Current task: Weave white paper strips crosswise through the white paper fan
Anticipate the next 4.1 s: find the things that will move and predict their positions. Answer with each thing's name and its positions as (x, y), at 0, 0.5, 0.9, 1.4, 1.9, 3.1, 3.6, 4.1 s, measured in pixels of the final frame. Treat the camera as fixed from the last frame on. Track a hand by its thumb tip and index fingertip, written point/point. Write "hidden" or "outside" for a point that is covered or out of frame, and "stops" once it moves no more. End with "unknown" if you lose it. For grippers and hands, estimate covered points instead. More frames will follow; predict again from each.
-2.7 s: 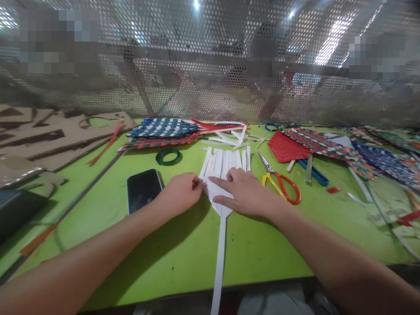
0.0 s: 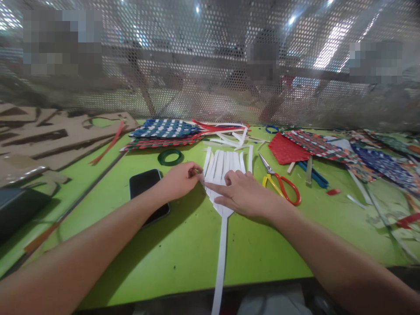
left hand: (204, 177)/(202, 174) (200, 177)/(201, 177) (204, 179)/(200, 171) (208, 183)/(203, 178) (209, 183)/(206, 185) (213, 189)/(209, 183) (212, 189)/(209, 182) (206, 181)/(199, 179)
right hand: (216, 199)/(207, 184) (239, 170)/(234, 164) (251, 169)/(252, 170) (247, 178)/(253, 174) (242, 179)/(247, 171) (244, 185)/(242, 172) (244, 185)/(241, 173) (242, 176)/(244, 154)

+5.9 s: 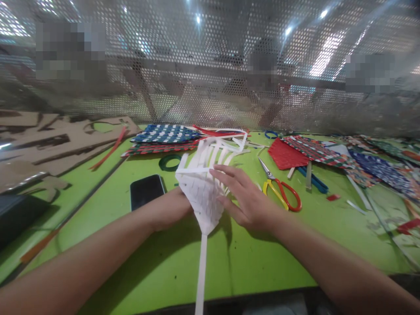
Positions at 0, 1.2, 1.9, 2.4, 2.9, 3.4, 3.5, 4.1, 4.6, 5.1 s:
white woven paper fan: (203, 188) (211, 198) (210, 199) (211, 200) stops
left hand: (212, 199)/(219, 193) (209, 202)/(210, 202) (223, 181)/(217, 176) (222, 192)/(226, 176) (230, 190)/(230, 183) (221, 184)/(219, 180) (219, 182)/(215, 175) (219, 181)/(216, 175) (215, 185)/(219, 183) (216, 183)/(215, 182)
right hand: (221, 200)/(208, 172) (227, 192)/(221, 191) (230, 184)/(235, 191) (233, 187)/(231, 186) (235, 188)/(233, 185) (233, 187)/(231, 187) (233, 187)/(231, 188) (234, 186)/(232, 187) (229, 189)/(227, 189) (231, 189)/(231, 190)

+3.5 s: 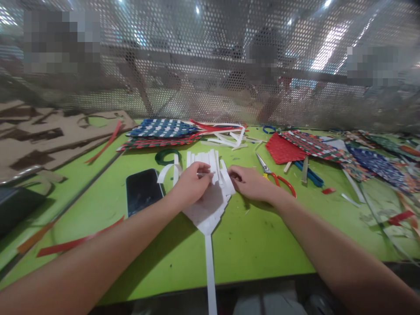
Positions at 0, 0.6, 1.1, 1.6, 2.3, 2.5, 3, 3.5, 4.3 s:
left hand: (215, 176)/(211, 170) (215, 175)/(213, 170) (211, 179)/(215, 177) (212, 177)/(211, 176) (206, 171)/(208, 171) (205, 168)/(209, 169) (209, 171)/(212, 168) (208, 167)/(210, 164) (215, 180)/(213, 174)

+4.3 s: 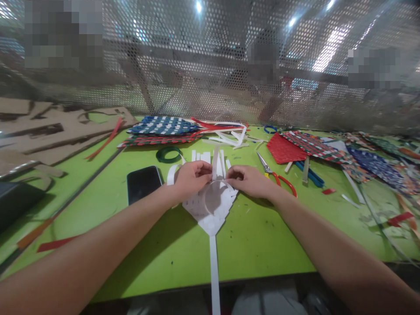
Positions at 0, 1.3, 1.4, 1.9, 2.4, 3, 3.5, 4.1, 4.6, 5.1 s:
left hand: (216, 178)/(214, 172) (203, 189)/(204, 187) (201, 188)/(202, 189) (204, 185)/(205, 187) (186, 188)/(183, 193) (186, 187)/(188, 188) (187, 187)/(190, 187) (188, 185)/(191, 174) (194, 185)/(194, 173) (196, 187)/(195, 179)
right hand: (226, 183)/(227, 183) (234, 183)/(230, 183) (236, 176)/(231, 173) (212, 201)/(203, 197) (210, 202)/(201, 194) stops

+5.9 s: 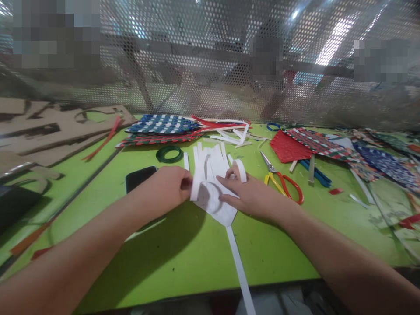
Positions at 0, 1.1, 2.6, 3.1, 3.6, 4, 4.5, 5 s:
white woven paper fan: (216, 187) (217, 188) (217, 187) (217, 188) (219, 188) (214, 189) (211, 183) (211, 166)
left hand: (192, 193)/(191, 192) (193, 187)/(200, 191) (197, 199)/(199, 183) (191, 188)/(190, 183) unknown
right hand: (221, 198)/(217, 180) (221, 198)/(217, 182) (224, 205)/(216, 188) (224, 205)/(218, 188) (239, 177)/(244, 177) (231, 172)/(231, 166) (234, 181)/(225, 160) (237, 156)/(236, 155)

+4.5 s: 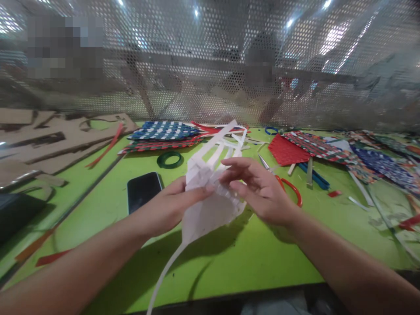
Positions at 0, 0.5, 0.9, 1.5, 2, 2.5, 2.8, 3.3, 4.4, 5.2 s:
white woven paper fan: (210, 188) (210, 171) (216, 180) (217, 184) (218, 184) (218, 184) stops
left hand: (217, 185)/(221, 179) (215, 175)/(214, 167) (207, 173)/(207, 164) (200, 181)/(195, 159) (199, 185)/(204, 173) (202, 186)/(205, 172) (206, 188)/(206, 179) (208, 187)/(206, 171) (213, 191)/(215, 176) (213, 191)/(214, 176)
right hand: (232, 185)/(223, 165) (236, 161)/(234, 159) (233, 175)/(237, 154) (234, 183)/(236, 159) (233, 183)/(232, 169) (234, 185)/(234, 163) (233, 185)/(232, 166) (234, 185)/(228, 168) (233, 185)/(221, 163) (232, 185)/(229, 167)

